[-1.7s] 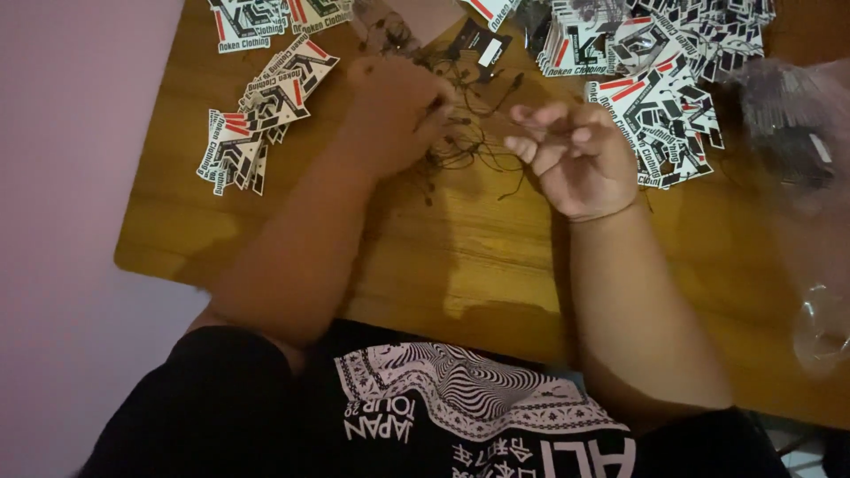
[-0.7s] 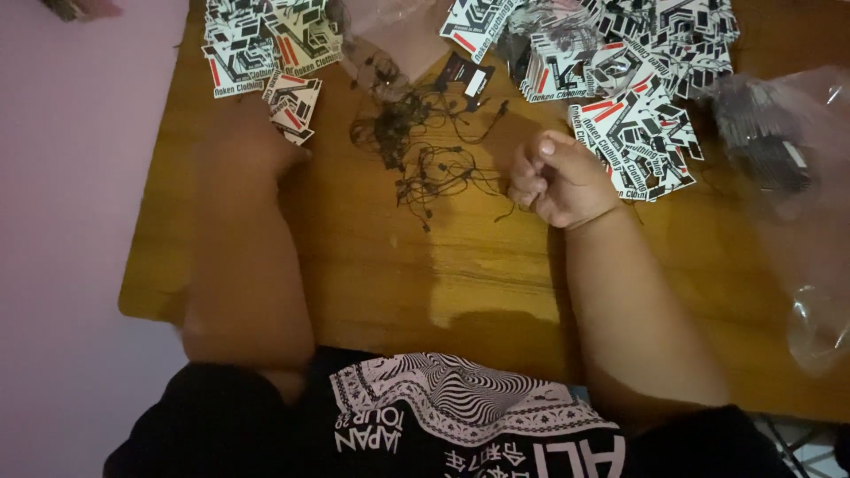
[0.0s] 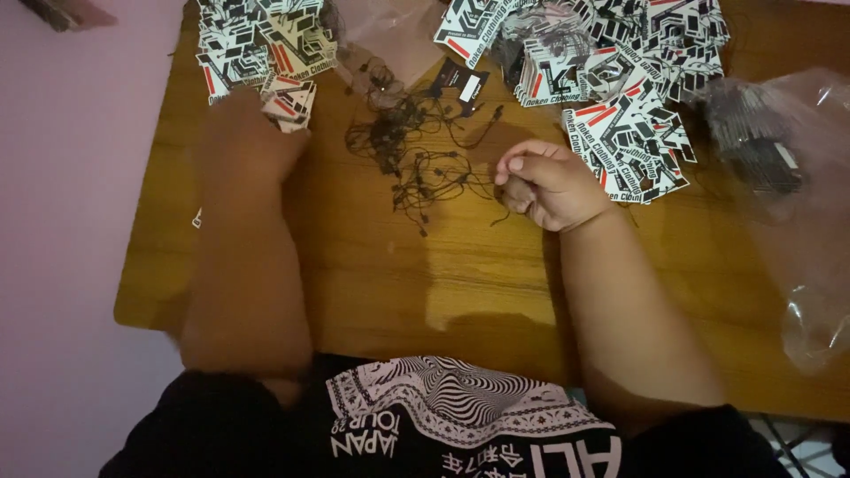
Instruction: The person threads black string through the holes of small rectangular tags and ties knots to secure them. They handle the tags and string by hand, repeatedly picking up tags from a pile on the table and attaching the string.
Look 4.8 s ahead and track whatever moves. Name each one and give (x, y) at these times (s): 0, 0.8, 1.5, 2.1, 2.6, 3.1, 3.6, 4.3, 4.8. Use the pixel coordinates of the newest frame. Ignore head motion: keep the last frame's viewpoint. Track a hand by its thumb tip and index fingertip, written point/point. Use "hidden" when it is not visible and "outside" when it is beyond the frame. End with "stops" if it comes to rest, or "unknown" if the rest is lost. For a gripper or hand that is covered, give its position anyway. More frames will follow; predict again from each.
white printed clothing tag: hidden (450, 149) (455, 172) (459, 173) (462, 168) (455, 187) (453, 198) (449, 183) (438, 158)
black tag string: (497, 179) (486, 178) (489, 194) (490, 202) (489, 201) (503, 176) (513, 176) (480, 181) (460, 183)
left hand: (297, 133)/(271, 118) (451, 157)/(448, 145) (457, 179)/(466, 168) (461, 178)/(469, 174) (462, 175)/(467, 181) (455, 195)/(457, 194) (453, 203)/(462, 183) (460, 191)/(472, 163) (449, 156)/(444, 131)
right hand: (510, 164)/(505, 168) (489, 170)/(489, 166) (485, 184)/(482, 178) (485, 184)/(483, 182) (478, 178)/(481, 179) (543, 137)/(527, 137) (603, 127)/(590, 141) (470, 198)/(468, 193) (455, 187)/(456, 183)

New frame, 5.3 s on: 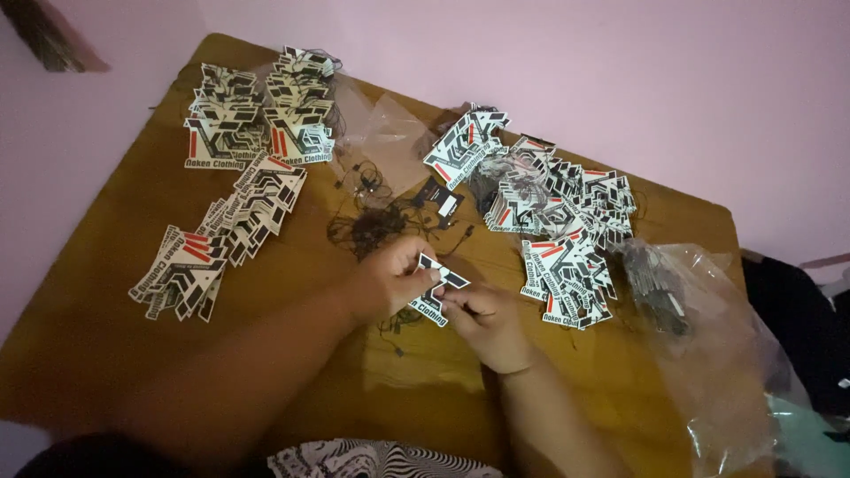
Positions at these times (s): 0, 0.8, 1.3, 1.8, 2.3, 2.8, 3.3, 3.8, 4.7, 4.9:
left hand: (436, 276)/(435, 268) (437, 289)/(438, 277) (432, 303)/(435, 291) (436, 314)/(439, 290) (439, 299)/(435, 280) (439, 298)/(436, 286) (434, 280)/(428, 269) (437, 298)/(432, 284) (437, 286)/(439, 268) (437, 290)/(440, 279)
right hand: (439, 304)/(440, 305) (448, 301)/(447, 305) (453, 293)/(452, 293) (445, 299)/(447, 293) (448, 301)/(443, 305) (441, 311)/(443, 311) (451, 296)/(459, 280) (443, 304)/(444, 292) (451, 298)/(450, 300) (447, 298)/(450, 301)

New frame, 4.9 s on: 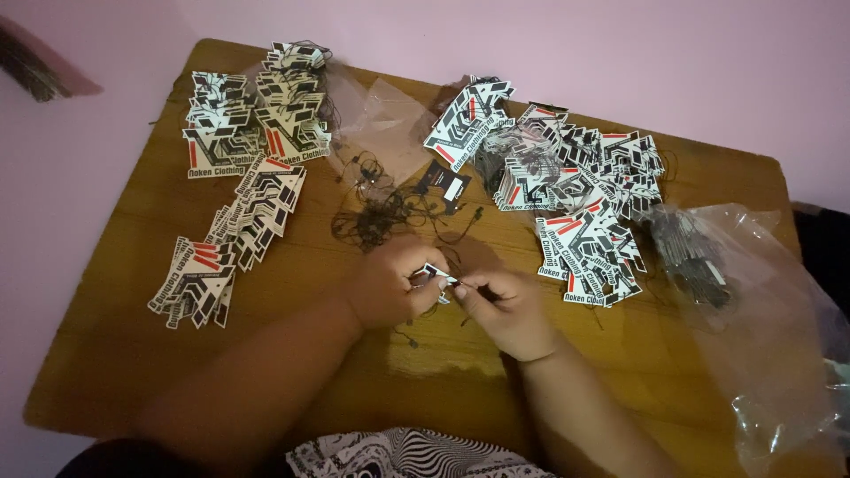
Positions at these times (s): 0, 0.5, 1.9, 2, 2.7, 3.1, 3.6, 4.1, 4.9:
white printed clothing tag: (434, 278) (429, 278) (436, 265) (434, 268) (595, 206) (607, 227) (602, 241) (580, 279) (580, 279)
black tag string: (466, 285) (461, 288) (461, 284) (457, 287) (567, 223) hidden hidden hidden hidden
left hand: (443, 282)/(445, 270) (440, 283)/(442, 274) (441, 266)/(440, 248) (438, 264)/(431, 241) (425, 250)/(424, 233) (429, 256)/(430, 241) (431, 260)/(431, 246) (432, 260)/(433, 251) (435, 264)/(438, 254)
right hand: (454, 289)/(457, 292) (456, 285)/(455, 272) (467, 284)/(462, 280) (459, 291)/(454, 288) (520, 257)/(582, 222) (531, 254)/(598, 237) (534, 248)/(594, 234) (526, 250)/(564, 222) (443, 319)/(442, 294)

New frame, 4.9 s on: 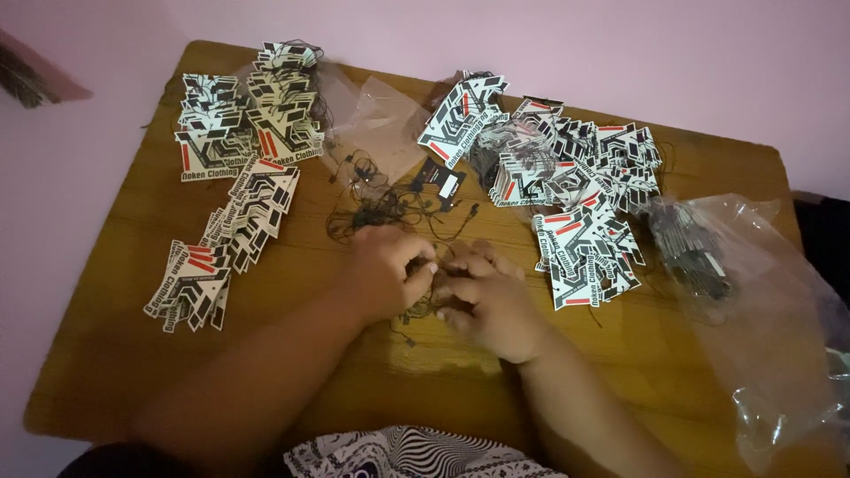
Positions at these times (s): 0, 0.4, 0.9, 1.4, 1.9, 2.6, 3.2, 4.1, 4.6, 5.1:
black tag string: (437, 276) (435, 288) (445, 289) (440, 279) (447, 290) (445, 294) (445, 297) (454, 241) (474, 292) (448, 309)
left hand: (429, 261)/(432, 251) (438, 292)/(439, 282) (444, 292)/(440, 287) (432, 266)/(427, 270) (451, 289)/(437, 288) (443, 342)/(451, 228) (441, 300)/(454, 294) (414, 239)/(416, 227) (448, 305)/(454, 262) (450, 309)/(453, 299)
right hand: (439, 316)/(438, 291) (437, 307)/(440, 301) (456, 281)/(453, 283) (450, 283)/(456, 282) (453, 286)/(451, 284) (450, 303)/(445, 297) (445, 303)/(450, 297) (537, 253)/(534, 256) (497, 280)/(501, 274) (454, 310)/(456, 311)

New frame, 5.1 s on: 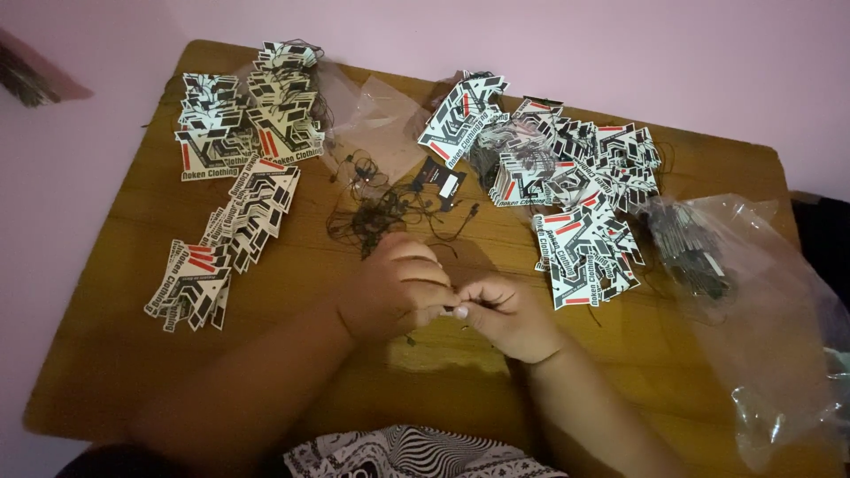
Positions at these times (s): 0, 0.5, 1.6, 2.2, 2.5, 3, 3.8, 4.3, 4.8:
white printed clothing tag: (194, 281) (194, 281) (194, 281) (194, 281) (196, 280) (199, 278) (234, 250) (433, 253) (396, 245)
black tag string: (450, 308) (443, 284) (456, 262) (491, 302) (492, 289) (483, 289) (474, 279) (477, 287) (473, 276)
left hand: (452, 308)/(456, 298) (378, 220)/(387, 223) (423, 268)/(401, 279) (399, 269)/(387, 248) (287, 274)/(246, 238) (229, 320)/(178, 282) (269, 318)/(244, 259) (420, 260)/(420, 240) (396, 237)/(391, 234)
right hand: (456, 309)/(458, 310) (447, 324)/(447, 320) (523, 263)/(520, 288) (548, 256)/(539, 286) (510, 259)/(497, 256) (507, 268)/(487, 267) (484, 268)/(480, 255) (478, 274)/(481, 262) (474, 266)/(479, 258)

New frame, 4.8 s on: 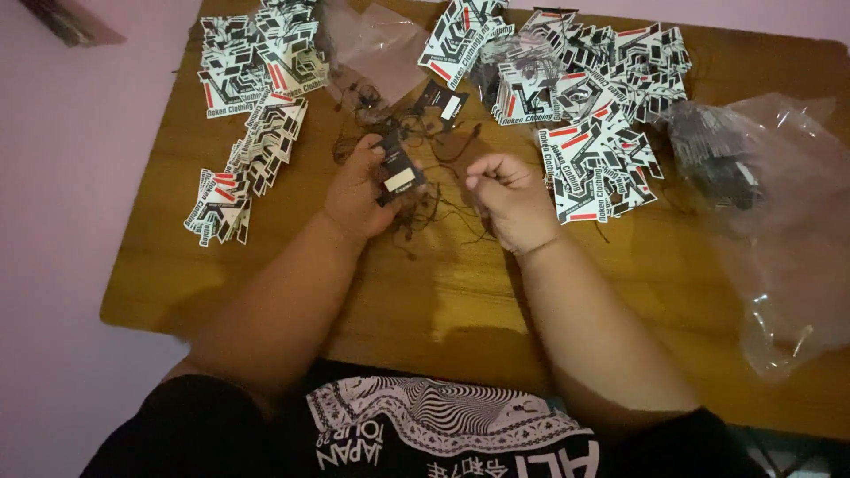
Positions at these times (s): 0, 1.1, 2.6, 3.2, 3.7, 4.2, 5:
white printed clothing tag: (396, 166) (452, 181) (449, 189) (436, 161) (452, 173) (443, 211) (459, 247)
black tag string: (467, 190) (461, 201) (450, 192) (450, 189) (468, 193) (468, 217) (487, 203)
left hand: (389, 152)/(384, 150) (452, 198)/(456, 183) (440, 187)/(449, 190) (428, 183)/(430, 190) (444, 252)/(448, 260) (446, 208)/(445, 186) (450, 229)/(463, 227)
right hand: (469, 181)/(472, 172) (463, 189)/(466, 185) (452, 200)/(455, 179) (456, 192)/(456, 182) (466, 174)/(476, 186) (450, 198)/(464, 218) (559, 143)/(540, 147)

